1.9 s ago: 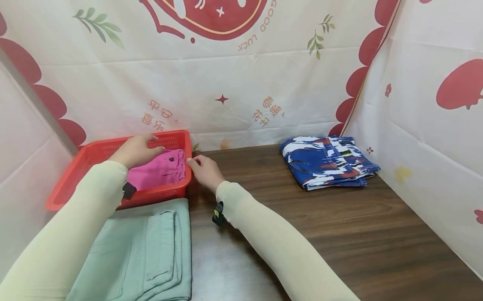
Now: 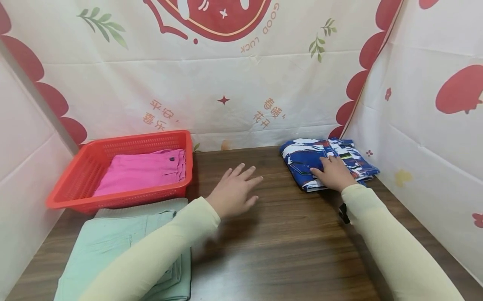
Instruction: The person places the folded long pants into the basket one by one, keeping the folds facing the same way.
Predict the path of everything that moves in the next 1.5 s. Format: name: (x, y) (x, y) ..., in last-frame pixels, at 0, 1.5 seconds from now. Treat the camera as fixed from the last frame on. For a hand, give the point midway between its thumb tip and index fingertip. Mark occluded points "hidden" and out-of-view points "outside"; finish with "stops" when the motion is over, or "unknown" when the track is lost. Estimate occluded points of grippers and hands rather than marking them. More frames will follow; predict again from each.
left hand: (267, 188) (299, 169)

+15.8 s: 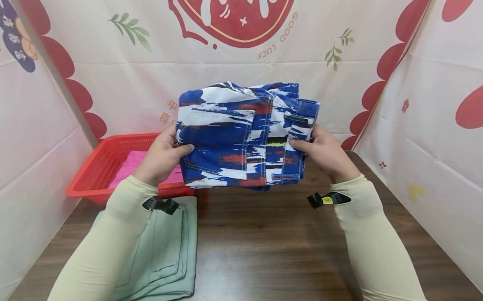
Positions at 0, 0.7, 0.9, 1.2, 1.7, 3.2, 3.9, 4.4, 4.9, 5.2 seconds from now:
folded blue, white and red patterned pants: (244, 136) (244, 135) (242, 136) (242, 136) (241, 137) (219, 138) stops
left hand: (202, 133) (201, 132) (201, 132) (201, 133) (201, 133) (178, 138) (178, 139) stops
right hand: (298, 131) (297, 130) (298, 131) (297, 130) (296, 130) (274, 131) stops

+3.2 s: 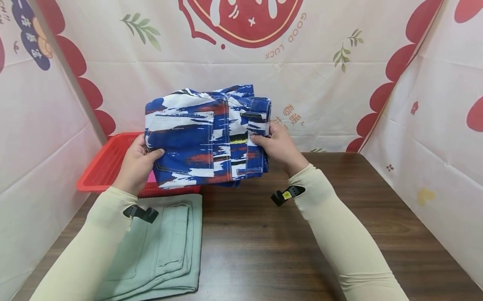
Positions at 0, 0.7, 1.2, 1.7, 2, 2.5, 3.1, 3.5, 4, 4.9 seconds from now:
folded blue, white and red patterned pants: (207, 138) (206, 139) (205, 138) (204, 138) (204, 139) (203, 138) (196, 139) (190, 139) (184, 142) (181, 149)
left hand: (168, 138) (168, 139) (168, 140) (167, 139) (168, 142) (166, 142) (160, 143) (155, 141) (148, 143) (149, 151)
right hand: (260, 130) (259, 128) (258, 129) (257, 128) (257, 128) (256, 128) (246, 126) (241, 126) (235, 131) (228, 139)

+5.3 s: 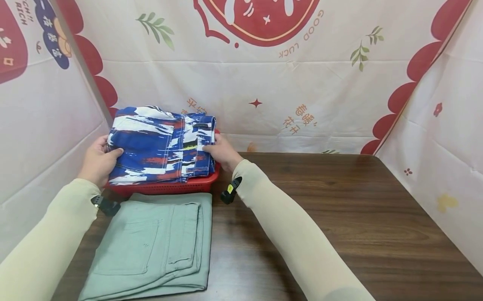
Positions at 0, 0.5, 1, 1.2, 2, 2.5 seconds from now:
folded blue, white and red patterned pants: (162, 146) (163, 149) (163, 153) stops
left hand: (130, 141) (132, 143) (133, 148) (133, 149) (133, 152) (137, 153)
right hand: (212, 141) (211, 146) (208, 150) (207, 151) stops

